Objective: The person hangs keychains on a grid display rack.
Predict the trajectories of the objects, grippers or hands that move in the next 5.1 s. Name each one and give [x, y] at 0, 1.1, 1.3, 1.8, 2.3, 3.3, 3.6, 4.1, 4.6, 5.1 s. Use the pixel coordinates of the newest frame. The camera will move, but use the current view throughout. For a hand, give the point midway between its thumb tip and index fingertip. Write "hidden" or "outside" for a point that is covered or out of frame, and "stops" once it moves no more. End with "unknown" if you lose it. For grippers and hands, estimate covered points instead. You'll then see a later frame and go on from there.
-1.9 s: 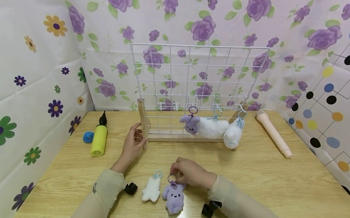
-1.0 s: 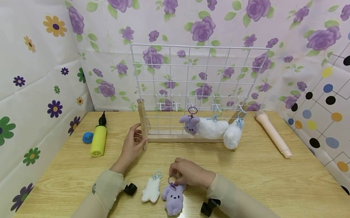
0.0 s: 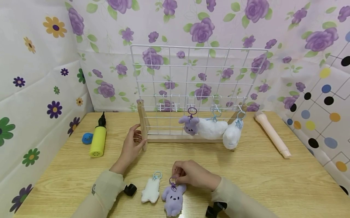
purple plush dog keychain: [173, 200] [177, 186] [179, 175] [179, 165] [180, 150] [177, 130] [178, 128] [176, 128] stops
right hand: [173, 177] [178, 165] [179, 159] [179, 146] [180, 133] [177, 112] [177, 111] [175, 112] [175, 111] [176, 109]

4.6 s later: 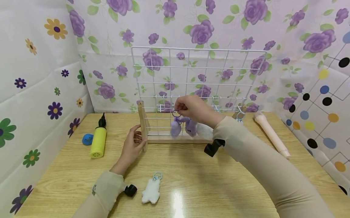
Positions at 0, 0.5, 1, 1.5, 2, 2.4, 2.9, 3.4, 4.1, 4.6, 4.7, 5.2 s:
right hand: [175, 112] [176, 110] [176, 111] [172, 121] [170, 137] [167, 147] [161, 159] [159, 166] [157, 173] stops

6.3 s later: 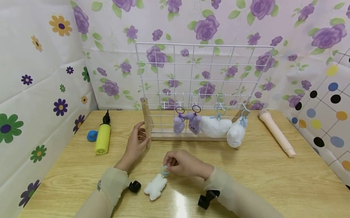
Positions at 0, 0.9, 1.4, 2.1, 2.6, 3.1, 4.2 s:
white plush dog keychain: [156, 186] [171, 169] [168, 157] [168, 141] [167, 128] [165, 124] [165, 123]
right hand: [164, 166] [166, 156] [166, 144] [167, 123] [166, 110] [164, 107] [163, 107]

